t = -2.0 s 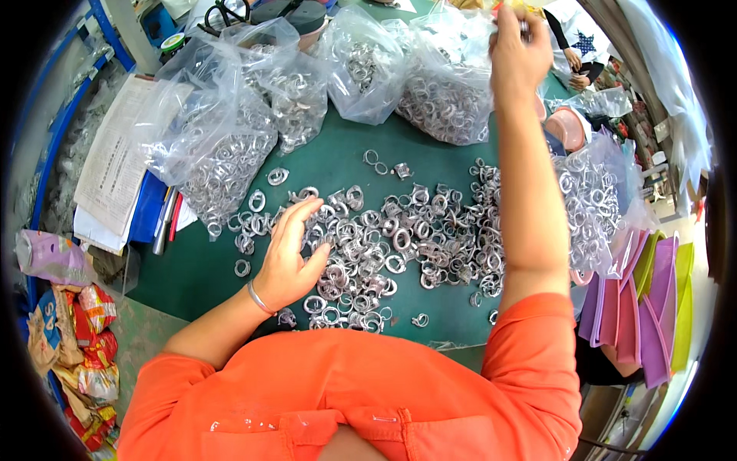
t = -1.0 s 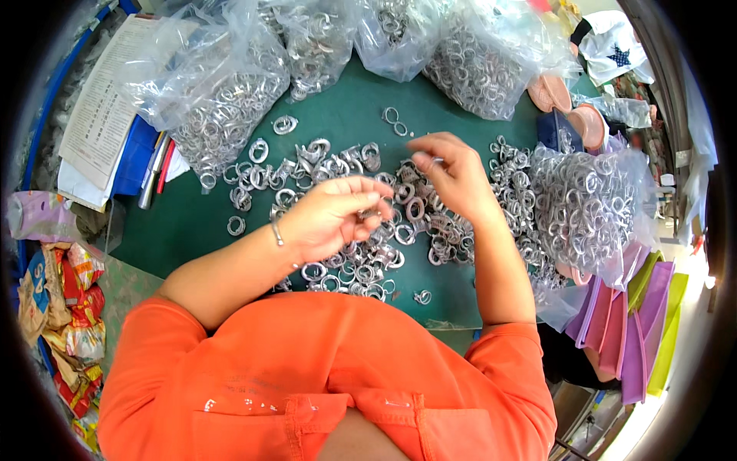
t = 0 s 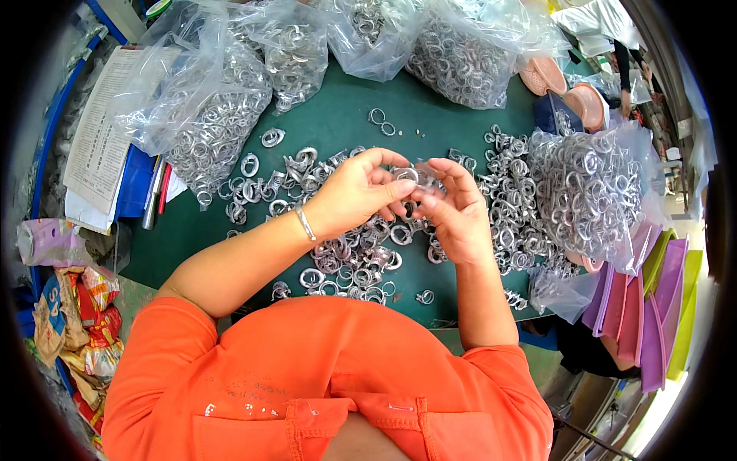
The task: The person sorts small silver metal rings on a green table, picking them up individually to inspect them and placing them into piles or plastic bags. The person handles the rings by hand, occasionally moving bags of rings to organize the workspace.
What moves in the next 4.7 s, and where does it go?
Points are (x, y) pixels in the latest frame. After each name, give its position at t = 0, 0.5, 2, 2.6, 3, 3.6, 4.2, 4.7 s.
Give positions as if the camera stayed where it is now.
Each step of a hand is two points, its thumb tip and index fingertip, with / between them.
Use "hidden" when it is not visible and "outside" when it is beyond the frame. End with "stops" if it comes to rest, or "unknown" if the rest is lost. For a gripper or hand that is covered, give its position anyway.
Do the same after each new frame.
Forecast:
small interlocked silver rings: (415, 179) (394, 220) hidden hidden hidden hidden hidden hidden
wide silver ring: hidden hidden hidden hidden hidden (481, 220) (469, 207) (402, 101)
left hand: (409, 185)/(408, 171) (387, 225)/(395, 207) (347, 160)/(343, 136) (354, 156)/(348, 133) (352, 154)/(345, 131) (351, 156)/(346, 132) (402, 228)/(412, 191) (399, 97)/(398, 88)
right hand: (427, 195)/(430, 162) (397, 232)/(412, 229) (425, 205)/(459, 181) (400, 195)/(413, 167) (485, 221)/(481, 204) (478, 216)/(478, 207) (468, 213)/(455, 197) (464, 234)/(464, 221)

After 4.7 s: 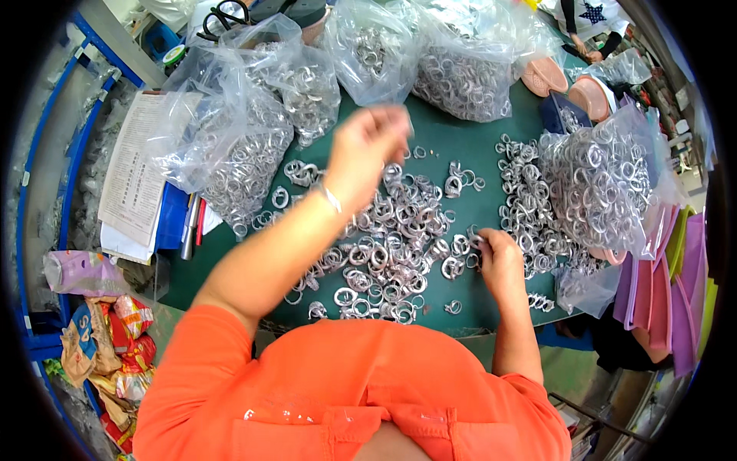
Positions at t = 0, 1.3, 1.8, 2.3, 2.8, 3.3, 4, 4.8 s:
silver ring: hidden (460, 224) (457, 228) (459, 206) hidden hidden hidden hidden
thick silver ring: hidden hidden hidden (379, 207) (355, 191) (350, 241) hidden hidden
left hand: (403, 124)/(402, 114) (385, 217)/(388, 211) (389, 232)/(401, 219) (375, 202)/(371, 201) (346, 191)/(346, 184) (339, 223)/(369, 227) (328, 327)/(329, 286) (350, 233)/(355, 227)
right hand: (483, 242)/(482, 230) (459, 237)/(465, 226) (447, 234)/(461, 223) (448, 205)/(452, 194) (388, 267)/(389, 237) (369, 268)/(375, 230) (648, 167)/(657, 158) (438, 256)/(433, 247)

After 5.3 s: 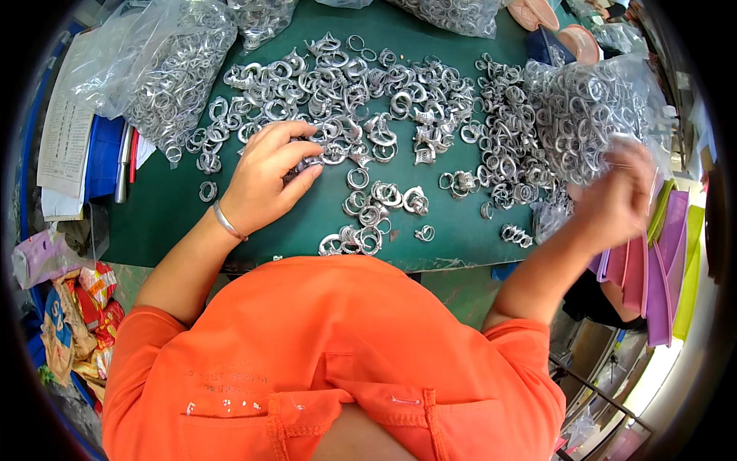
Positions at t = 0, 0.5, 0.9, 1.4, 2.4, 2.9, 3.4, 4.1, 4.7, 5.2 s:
wide patterned silver ring: hidden (414, 200) (408, 175) (403, 134) hidden hidden hidden hidden hidden hidden
tangled cluster of silver rings: hidden hidden hidden hidden hidden (382, 129) (361, 94) (371, 50) (317, 126) (315, 132)
left hand: (309, 168)/(313, 152) (359, 236)/(372, 224) (320, 133)/(331, 122) (317, 163)/(321, 139) (339, 150)/(344, 121) (329, 161)/(323, 144) (328, 170)/(325, 166) (342, 197)/(341, 188) (323, 163)/(303, 118) (322, 162)/(307, 112)
right hand: (615, 152)/(615, 150) (418, 216)/(420, 187) (432, 174)/(419, 157) (402, 155)/(403, 125) (393, 119)/(400, 98) (404, 116)/(393, 106) (356, 62)/(360, 66) (363, 54)/(358, 50) (326, 120)/(330, 101) (325, 150)/(337, 97)

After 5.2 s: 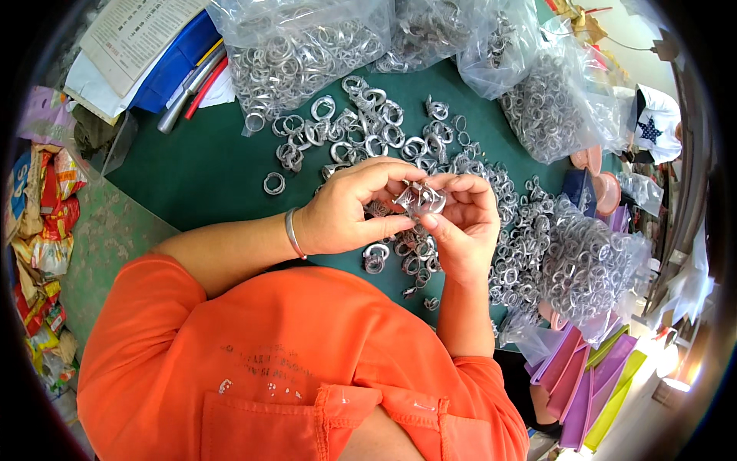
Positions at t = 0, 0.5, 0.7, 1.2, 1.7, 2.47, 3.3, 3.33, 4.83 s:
clear plastic bag of thick silver rings: (590, 267) (590, 267) (590, 267) (590, 267) (590, 267) (590, 267) (591, 271) (592, 271) (583, 247)
left hand: (407, 225)/(420, 178) (407, 225)/(416, 185) (408, 228)/(416, 188) (390, 240)/(417, 211) (391, 211)/(409, 200) (382, 251)/(416, 194) (378, 217)/(402, 181) (377, 217)/(402, 180) (521, 215)/(535, 198)
right hand: (422, 221)/(453, 185) (412, 216)/(432, 204) (426, 219)/(451, 199) (447, 184)/(444, 174) (443, 169)/(447, 158) (403, 233)/(425, 188) (582, 309)/(593, 316) (585, 307)/(591, 314) (643, 263)/(634, 267)

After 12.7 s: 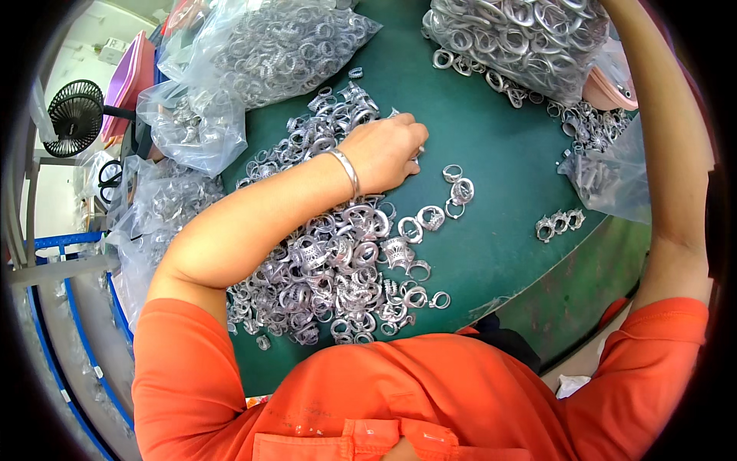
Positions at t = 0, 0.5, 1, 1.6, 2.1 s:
handful of silver rings: (415, 152) outside hidden hidden hidden
left hand: (416, 162)/(411, 145) outside unknown

